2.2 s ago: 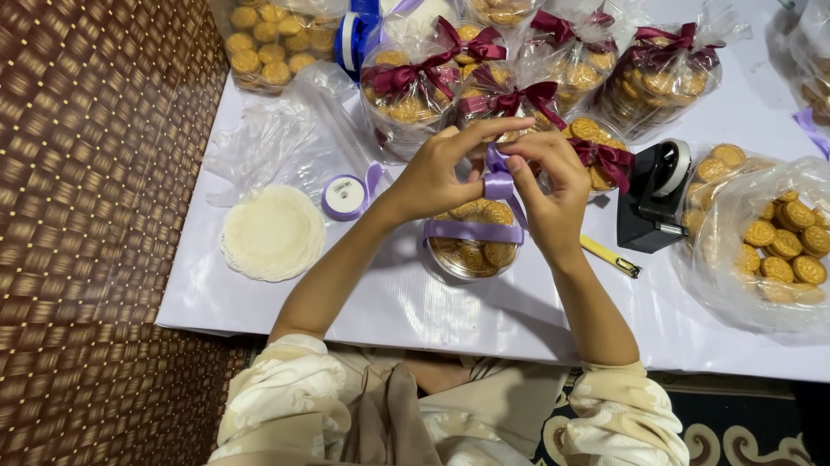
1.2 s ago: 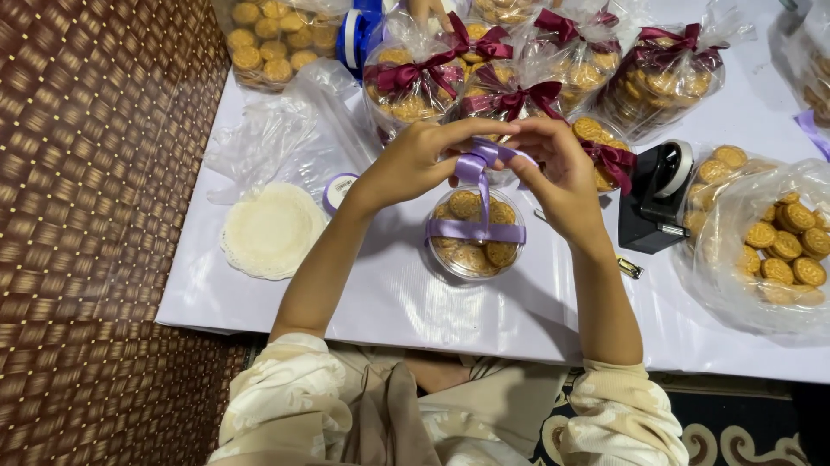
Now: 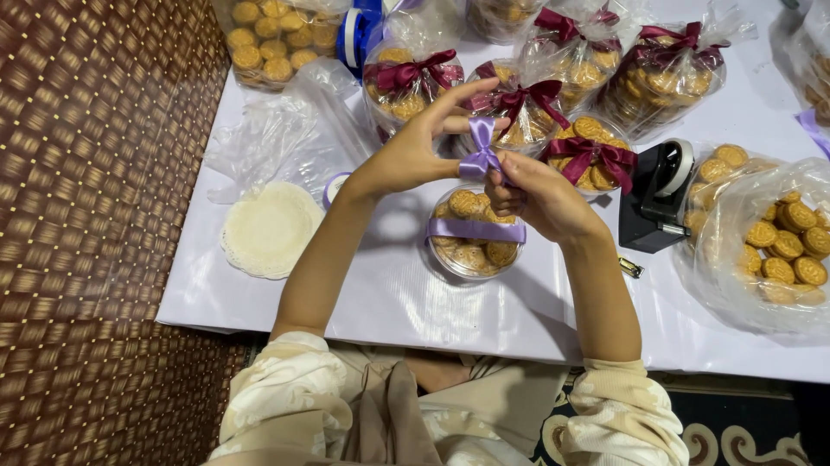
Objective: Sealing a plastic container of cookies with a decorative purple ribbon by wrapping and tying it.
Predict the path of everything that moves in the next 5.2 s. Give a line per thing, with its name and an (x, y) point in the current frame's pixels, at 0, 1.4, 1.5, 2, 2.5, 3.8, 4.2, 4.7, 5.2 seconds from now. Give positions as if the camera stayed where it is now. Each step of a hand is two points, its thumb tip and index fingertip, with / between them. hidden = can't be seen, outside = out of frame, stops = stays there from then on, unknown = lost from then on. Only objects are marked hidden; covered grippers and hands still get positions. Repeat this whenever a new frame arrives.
purple satin ribbon bow: (484, 155) (467, 129) (467, 133) (511, 139) (520, 142) (465, 110) (478, 135) (479, 143) (510, 134)
left hand: (488, 179)/(493, 82) (438, 156)/(445, 52) (437, 164)/(453, 46) (480, 197)/(516, 143) (513, 192)/(528, 112) (468, 106)/(464, 113) (481, 130)/(472, 147) (478, 152)/(476, 137) (488, 141)/(482, 92)
right hand: (507, 158)/(500, 181) (508, 154)/(522, 119) (514, 151)/(528, 115) (556, 133)/(556, 118) (554, 140)/(568, 137) (495, 180)/(535, 105) (532, 135)/(528, 120) (492, 178)/(522, 111) (536, 144)/(548, 130)

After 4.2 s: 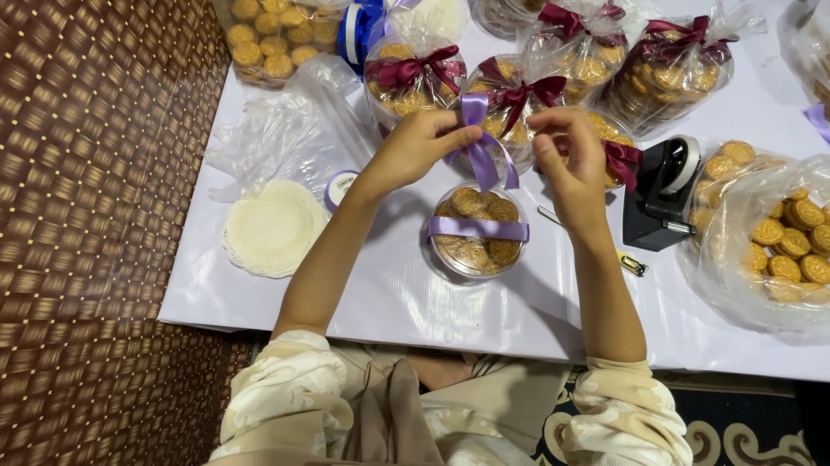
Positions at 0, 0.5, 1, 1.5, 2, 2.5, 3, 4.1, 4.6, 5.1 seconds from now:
purple satin ribbon bow: (479, 135) (479, 144) (510, 134) (507, 148) (520, 176) (479, 223) (481, 224) (485, 227) stops
left hand: (482, 130)/(472, 147) (478, 152)/(476, 137) (488, 141)/(482, 91) (502, 152)/(507, 104) (461, 95)/(472, 83) (475, 208)/(480, 200) (471, 233)/(478, 215) (469, 232)/(475, 225) (477, 246)/(482, 219) (474, 246)/(480, 221)
right hand: (533, 135)/(528, 119) (492, 178)/(522, 111) (536, 144)/(548, 130) (511, 155)/(516, 146) (528, 173)/(529, 163) (485, 219)/(486, 212) (490, 220)/(507, 189) (664, 177)/(654, 173) (704, 194)/(703, 195) (676, 202)/(676, 211)

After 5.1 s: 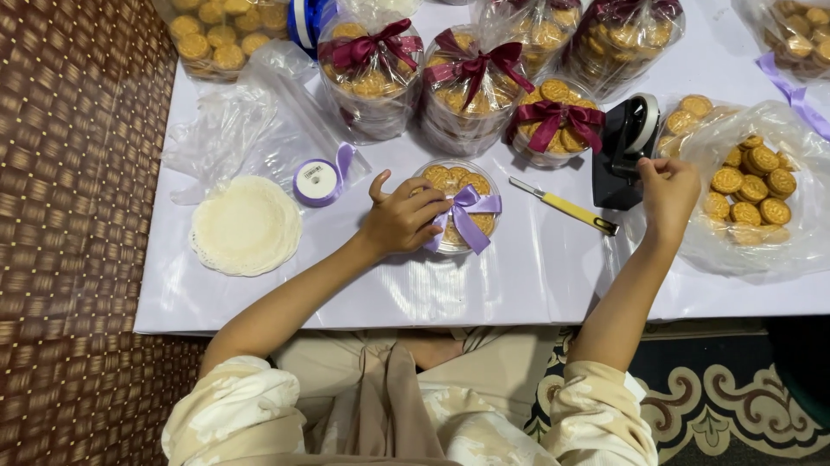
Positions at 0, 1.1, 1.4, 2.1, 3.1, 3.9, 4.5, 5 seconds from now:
small piece of clear tape: (639, 166) (646, 191) (646, 205) (470, 181) (459, 206) (464, 214) hidden hidden
left hand: (446, 227)/(450, 201) (444, 224)/(450, 200) (444, 225)/(449, 200) (447, 228)/(450, 208) (436, 224)/(446, 207) stops
right hand: (642, 162)/(643, 172) (637, 198)/(641, 211) (636, 209)/(643, 217) (463, 175)/(479, 137) (453, 204)/(468, 160) (463, 215)/(493, 135) (461, 207)/(459, 204) (450, 205)/(453, 201)

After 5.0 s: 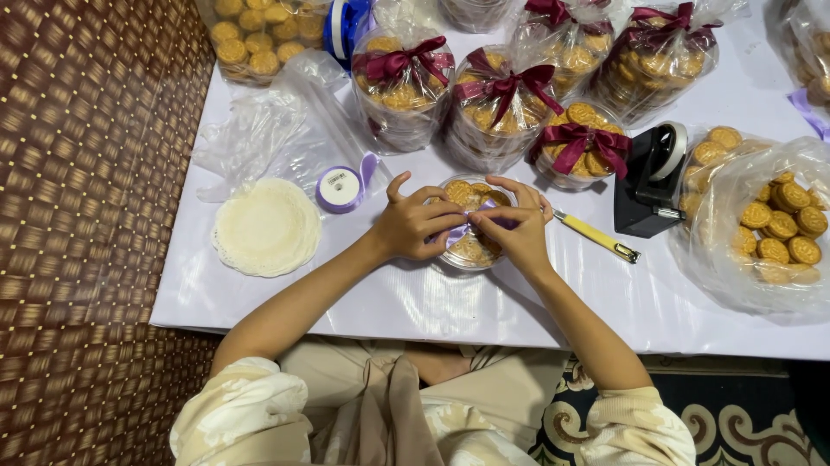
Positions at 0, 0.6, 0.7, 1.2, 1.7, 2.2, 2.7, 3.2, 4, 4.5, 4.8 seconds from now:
purple satin ribbon bow: (468, 220) (468, 220) (468, 220) (467, 220) (468, 221) (467, 220) (466, 220) (468, 221) (477, 223) (508, 216) (592, 188)
round clear cookie container with purple band: (472, 223) (472, 223) (472, 223) (472, 223) (472, 223) (472, 223) (472, 223) (471, 223) (477, 227) (506, 225) (593, 191)
left hand: (449, 230)/(464, 220) (448, 230)/(463, 218) (448, 230)/(463, 218) (447, 229)/(462, 218) (447, 230)/(462, 218) (448, 230)/(462, 218) (452, 238)/(467, 208) (443, 206)/(443, 176) (431, 222)/(428, 191) (463, 211)/(462, 182) (544, 177)/(547, 143)
right hand: (470, 216)/(472, 212) (470, 219)/(473, 212) (469, 220)/(473, 212) (466, 219)/(470, 209) (467, 214)/(475, 192) (468, 216)/(471, 213) (467, 225)/(471, 210) (467, 237)/(471, 205) (519, 224)/(519, 197) (546, 225)/(553, 194) (642, 201)/(655, 171)

